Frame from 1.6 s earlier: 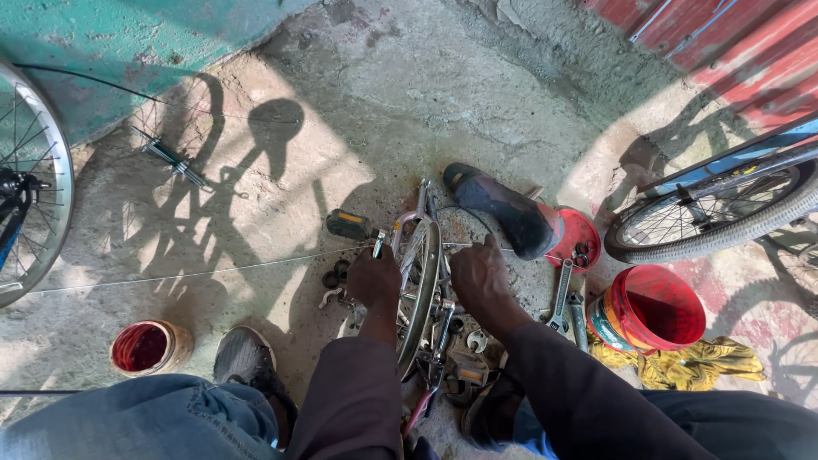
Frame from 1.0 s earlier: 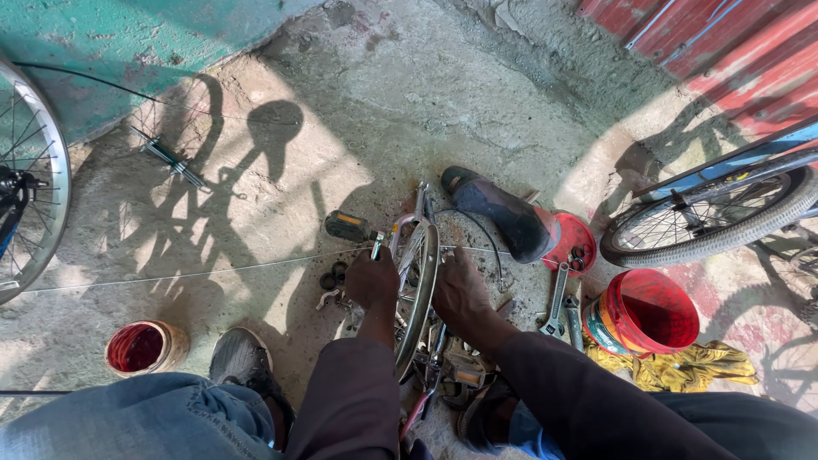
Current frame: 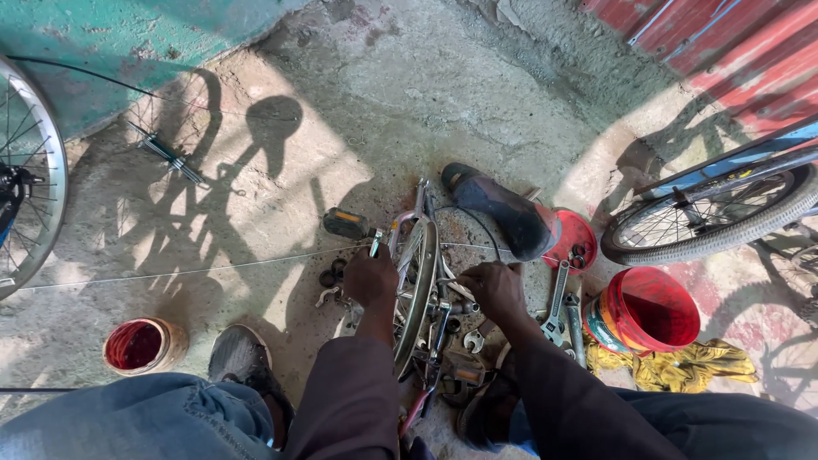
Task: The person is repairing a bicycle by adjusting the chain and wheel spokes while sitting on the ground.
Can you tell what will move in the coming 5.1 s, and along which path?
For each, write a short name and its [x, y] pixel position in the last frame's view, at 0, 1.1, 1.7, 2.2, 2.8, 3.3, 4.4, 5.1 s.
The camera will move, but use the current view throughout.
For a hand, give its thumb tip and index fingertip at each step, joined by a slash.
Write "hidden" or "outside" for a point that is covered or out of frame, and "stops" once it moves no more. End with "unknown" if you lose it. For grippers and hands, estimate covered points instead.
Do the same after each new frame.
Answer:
silver open-ended spanner: [461, 290] [458, 298] [454, 277] [456, 294] [493, 253] [466, 255] [475, 257] [469, 304]
right hand: [456, 280]/[461, 279] [452, 295]/[453, 303] [459, 284]/[458, 294] [451, 298]/[449, 293] [489, 251]/[481, 253] [452, 251]/[460, 264] [473, 249]/[461, 265] [476, 298]/[469, 300]

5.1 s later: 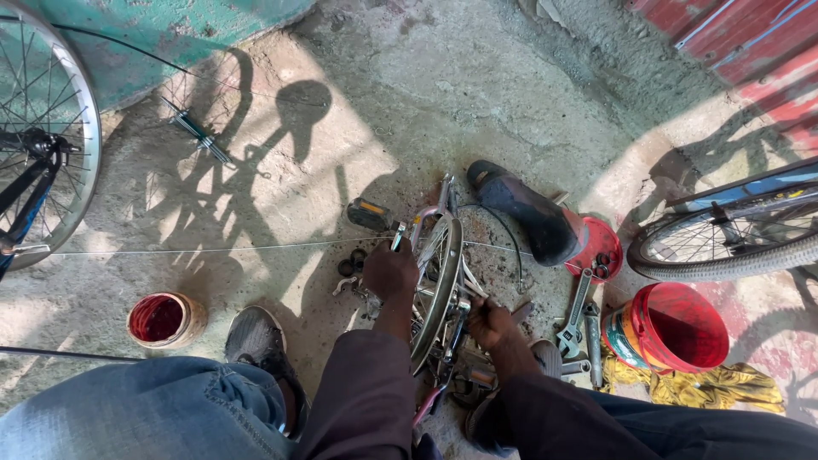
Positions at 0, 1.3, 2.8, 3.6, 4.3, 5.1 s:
silver open-ended spanner: [486, 304] [488, 314] [481, 257] [509, 265] [483, 311] [489, 259]
right hand: [494, 299]/[487, 300] [506, 313]/[497, 313] [478, 246]/[470, 270] [514, 255]/[497, 265] [485, 301]/[478, 302] [495, 246]/[480, 263]

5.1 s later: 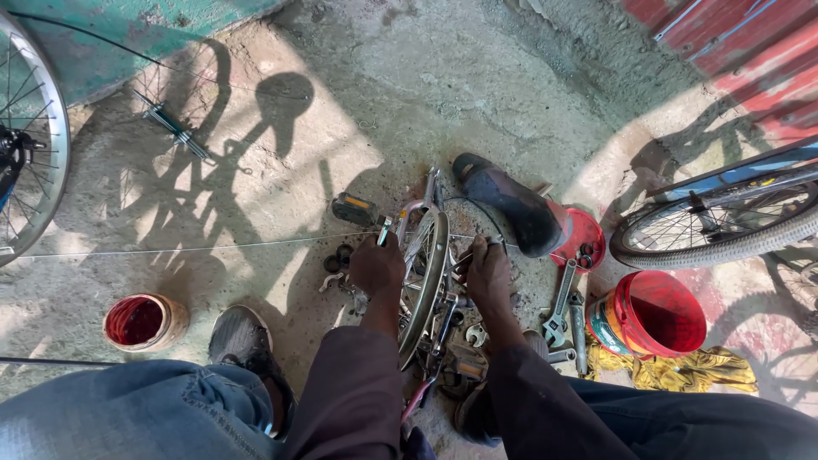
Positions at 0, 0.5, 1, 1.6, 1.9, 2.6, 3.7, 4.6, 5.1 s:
silver open-ended spanner: [477, 250] [470, 282] [503, 250] [484, 252] [464, 304] [463, 250] [451, 268] stops
right hand: [482, 238]/[467, 255] [491, 275]/[486, 281] [509, 238]/[481, 254] [483, 243]/[470, 260] [480, 296]/[470, 294] [458, 237]/[455, 259] [439, 277]/[453, 292] [444, 274]/[443, 281] [445, 274]/[445, 279]

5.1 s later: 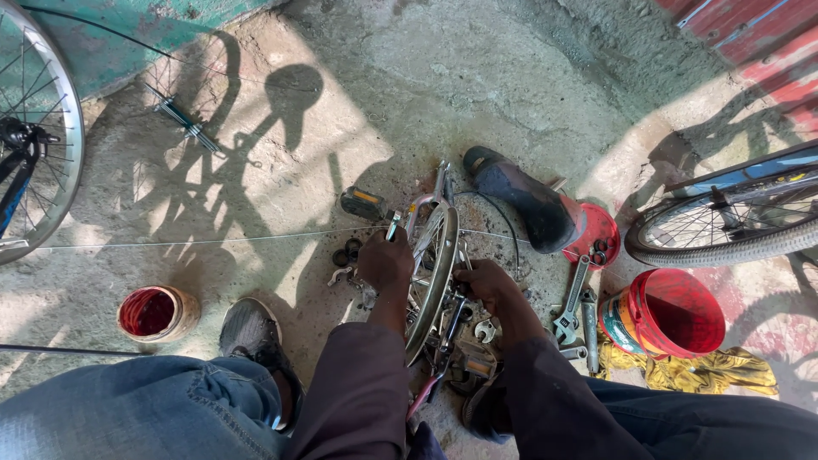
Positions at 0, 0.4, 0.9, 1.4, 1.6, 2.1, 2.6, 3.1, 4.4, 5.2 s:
small silver spoked wheel with crank and pedal: [431, 281] [430, 280] [430, 280] [430, 280] [433, 281] [429, 281] [430, 281] [419, 274] [471, 291] [415, 260]
silver open-ended spanner: [465, 262] [466, 259] [462, 259] [472, 265] [470, 284] [457, 302] [436, 332] [447, 299] hidden [500, 279]
left hand: [391, 230]/[389, 234] [391, 228]/[388, 233] [391, 227]/[388, 232] [392, 228]/[389, 233] [396, 229]/[391, 233] [392, 230]/[388, 235] [399, 227]/[389, 243] [389, 223]/[381, 242] [440, 230]/[425, 243] [383, 237]/[386, 247]
right hand: [456, 269]/[457, 274] [458, 268]/[457, 275] [452, 268]/[456, 277] [459, 273]/[457, 282] [450, 294]/[460, 292] [438, 309]/[442, 322] [425, 355]/[439, 332] [433, 307]/[434, 303] [524, 272]/[505, 279] [490, 261]/[489, 282]

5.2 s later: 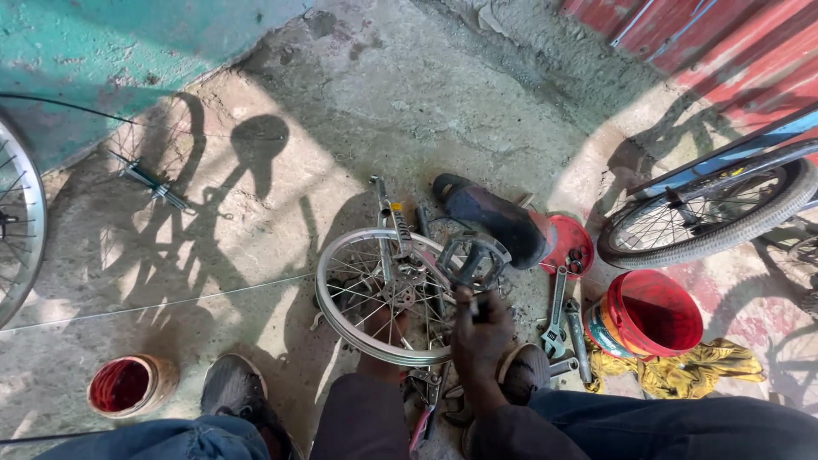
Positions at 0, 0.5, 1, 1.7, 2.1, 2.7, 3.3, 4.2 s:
small silver spoked wheel with crank and pedal: [395, 294] [397, 291] [409, 291] [361, 281] [420, 277] [425, 301] stops
silver open-ended spanner: [474, 308] [474, 271] [465, 268] [493, 249] [492, 243] [456, 255] [460, 252] [434, 276]
left hand: [364, 273]/[369, 281] [333, 299]/[341, 294] [340, 220]/[345, 219] [363, 249]/[358, 225] [386, 247]/[393, 246] [401, 275]/[389, 266] [417, 282]/[392, 263] [427, 294]/[407, 274]
right hand: [462, 292]/[464, 312] [446, 266]/[472, 269] [433, 264]/[462, 264] [464, 257]/[477, 262] [492, 249]/[477, 255] [453, 259]/[448, 244] [449, 253]/[442, 249] [458, 253]/[441, 267]

